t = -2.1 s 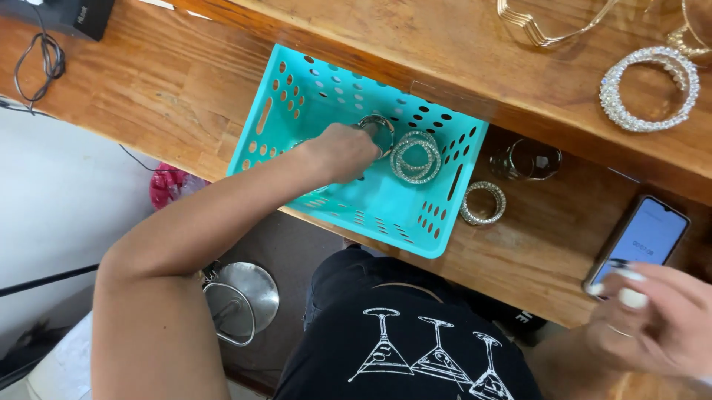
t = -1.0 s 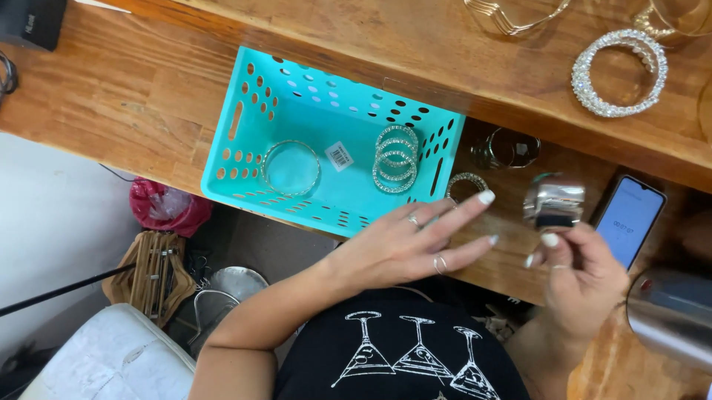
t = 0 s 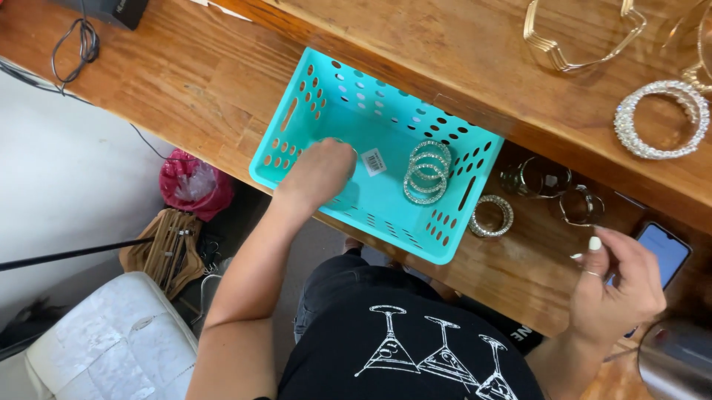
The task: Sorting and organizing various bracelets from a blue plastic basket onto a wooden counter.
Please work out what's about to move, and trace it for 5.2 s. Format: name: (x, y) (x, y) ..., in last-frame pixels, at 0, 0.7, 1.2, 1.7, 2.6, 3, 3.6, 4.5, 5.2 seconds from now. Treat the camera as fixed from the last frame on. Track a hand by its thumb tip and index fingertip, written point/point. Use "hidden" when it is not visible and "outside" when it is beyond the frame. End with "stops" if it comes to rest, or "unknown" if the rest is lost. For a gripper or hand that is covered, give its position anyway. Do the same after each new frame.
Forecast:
textured gold bangle: (343, 156) (562, 240) (552, 243) stops
rhinestone bracelet: (431, 159) (431, 159) hidden hidden (433, 155) (429, 154) (521, 266) (486, 224) (486, 224)
rhinestone bracelet: (424, 184) (426, 182) (426, 180) (460, 170) (477, 257) (484, 242) stops
rhinestone bracelet: (427, 173) (427, 173) (432, 169) (454, 175) (475, 255) (481, 236) stops
gold zigzag wire cuff: (583, 33) (583, 33) (583, 33) (583, 33) (583, 33) (583, 33) (589, 36) (600, 41) (353, 125)
left hand: (334, 169)/(340, 178) (473, 197)/(493, 172) (414, 153)/(441, 141) (438, 146)/(453, 144) (408, 155)/(405, 146) (405, 150)/(400, 157) (500, 247)/(469, 254) (548, 36)/(543, 35) (311, 132)/(320, 143)
right hand: (600, 236)/(598, 230) (554, 277)/(555, 270) (537, 263)/(551, 246) (565, 274)/(565, 270) (482, 248)/(484, 234) (512, 237)/(515, 230) (504, 297)/(511, 290) (544, 275)/(548, 269) (578, 243)/(580, 243)

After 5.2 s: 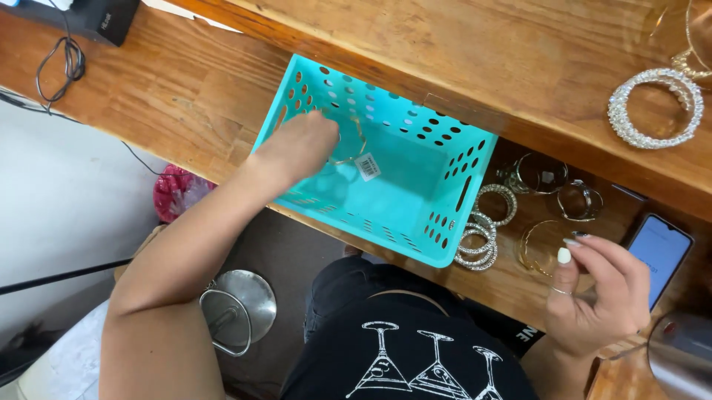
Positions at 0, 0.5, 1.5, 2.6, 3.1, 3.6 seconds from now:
rhinestone bracelet: (655, 108) (655, 108) (398, 154) stops
smooth wide gold cuff: outside outside hidden (370, 175) (322, 189) (321, 179)
left hand: (298, 145)/(308, 157) (347, 213)/(360, 162) (381, 170)/(383, 179) (369, 214)/(348, 217) (328, 183)/(315, 186) (321, 188)/(309, 176)
right hand: (569, 247)/(572, 246) (640, 170)/(692, 137) outside unknown

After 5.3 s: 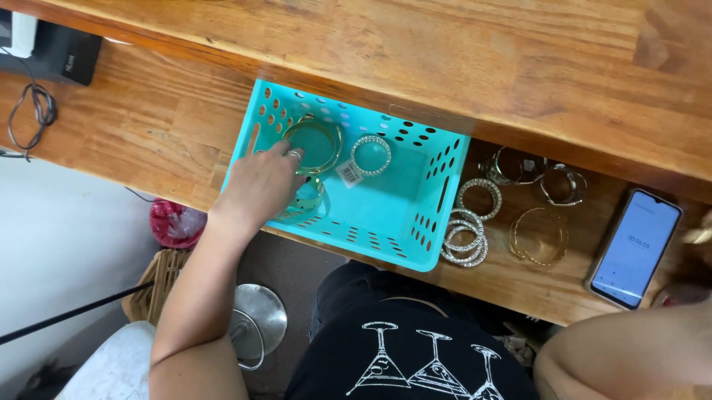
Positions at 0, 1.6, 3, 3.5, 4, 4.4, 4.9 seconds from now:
perforated silver cuff: (517, 166) (517, 166) (507, 172) (417, 235) (345, 202) stops
textured gold bangle: (538, 237) (538, 237) (538, 237) (538, 237) (528, 238) (559, 241) (403, 196)
left hand: (300, 177)/(299, 158) (304, 204)/(317, 182) (320, 183)/(325, 153) (406, 261)/(402, 262) (309, 220)/(313, 229) (303, 213)/(337, 206) (374, 250)/(371, 225)

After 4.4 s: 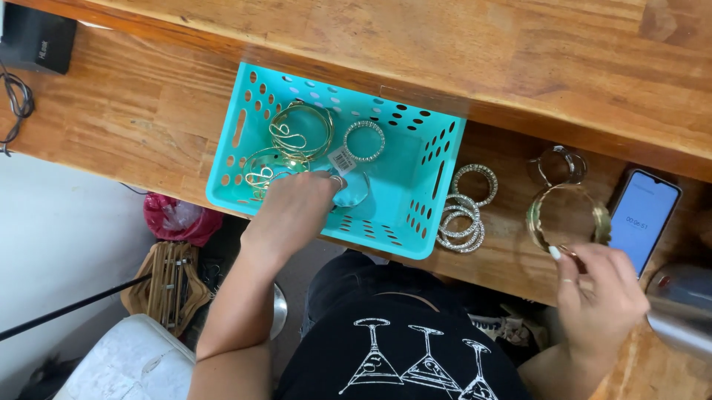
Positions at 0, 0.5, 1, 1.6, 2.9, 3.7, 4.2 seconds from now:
wide silver cuff: (561, 167) (561, 167) (558, 165) (462, 224) hidden (389, 210) (389, 210)
textured gold bangle: (568, 220) (406, 178) (400, 159) stops
rhinestone bracelet: (459, 213) (459, 213) (459, 213) hidden (473, 206) (358, 132) (356, 131)
rhinestone bracelet: (461, 232) (461, 232) (461, 232) (461, 232) (461, 232) (461, 232) (483, 223)
left hand: (303, 198)/(337, 191) (377, 235)/(374, 209) (409, 235)/(394, 222) (431, 263)/(435, 239) (440, 235)/(457, 207) (336, 141)/(343, 153) (438, 223)/(463, 180)
right hand: (562, 250)/(566, 249) (416, 168)/(414, 174) (544, 177)/(557, 159) (471, 256)/(461, 248) (469, 230)/(475, 227) (461, 248)/(463, 242) (478, 240)/(481, 237)

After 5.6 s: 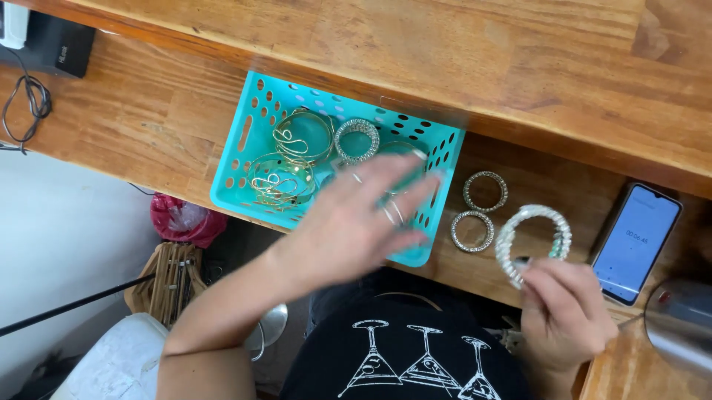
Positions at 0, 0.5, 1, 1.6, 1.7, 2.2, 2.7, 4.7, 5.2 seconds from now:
rhinestone bracelet: (485, 191) (485, 191) (485, 191) (485, 191) (483, 179) (500, 220) (417, 261) (389, 182) (389, 182)
rhinestone bracelet: (533, 247) (371, 155) (356, 134) hidden hidden hidden hidden hidden hidden
rhinestone bracelet: (472, 231) (472, 231) (482, 232) (361, 149) (355, 139) stops
left hand: (423, 239)/(437, 188) (367, 173)/(363, 174) (368, 169)/(378, 167) (348, 166)/(352, 182) (335, 145)/(341, 158) (388, 213)/(398, 164) (408, 263)/(415, 252) (403, 54)/(411, 56) (381, 218)/(372, 222)
right hand: (520, 271)/(520, 264) (496, 252)/(497, 234) (482, 249)/(484, 243) (483, 213)/(495, 195) (476, 213)/(483, 195) (502, 241)/(505, 236) (461, 282)/(457, 270) (475, 275)/(474, 265) (471, 269)/(468, 261)

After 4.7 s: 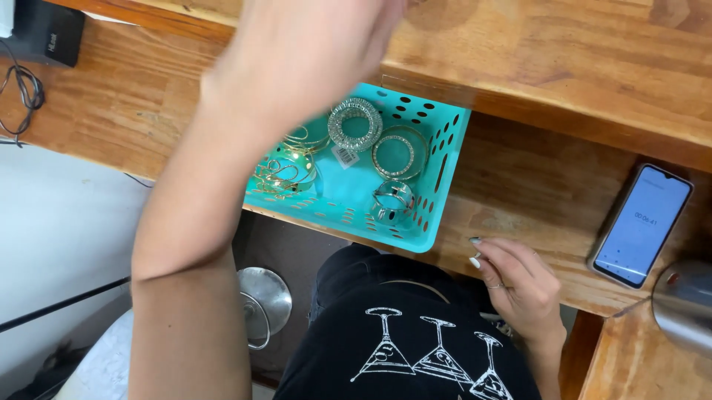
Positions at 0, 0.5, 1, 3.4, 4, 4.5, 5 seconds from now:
wide silver cuff: (393, 202) (392, 192) (479, 208) (578, 5) stops
textured gold bangle: (400, 152) (400, 152) (400, 152) (414, 225) outside hidden hidden
left hand: (404, 19)/(413, 22) (383, 201)/(374, 205) (444, 237)/(456, 231) (351, 210)/(366, 209) (405, 258)/(437, 213) (364, 196)/(365, 167) (374, 178)/(386, 179)
right hand: (479, 257)/(478, 246) (476, 250)/(472, 243) (511, 243)/(494, 223) (531, 189)/(502, 147) outside unknown

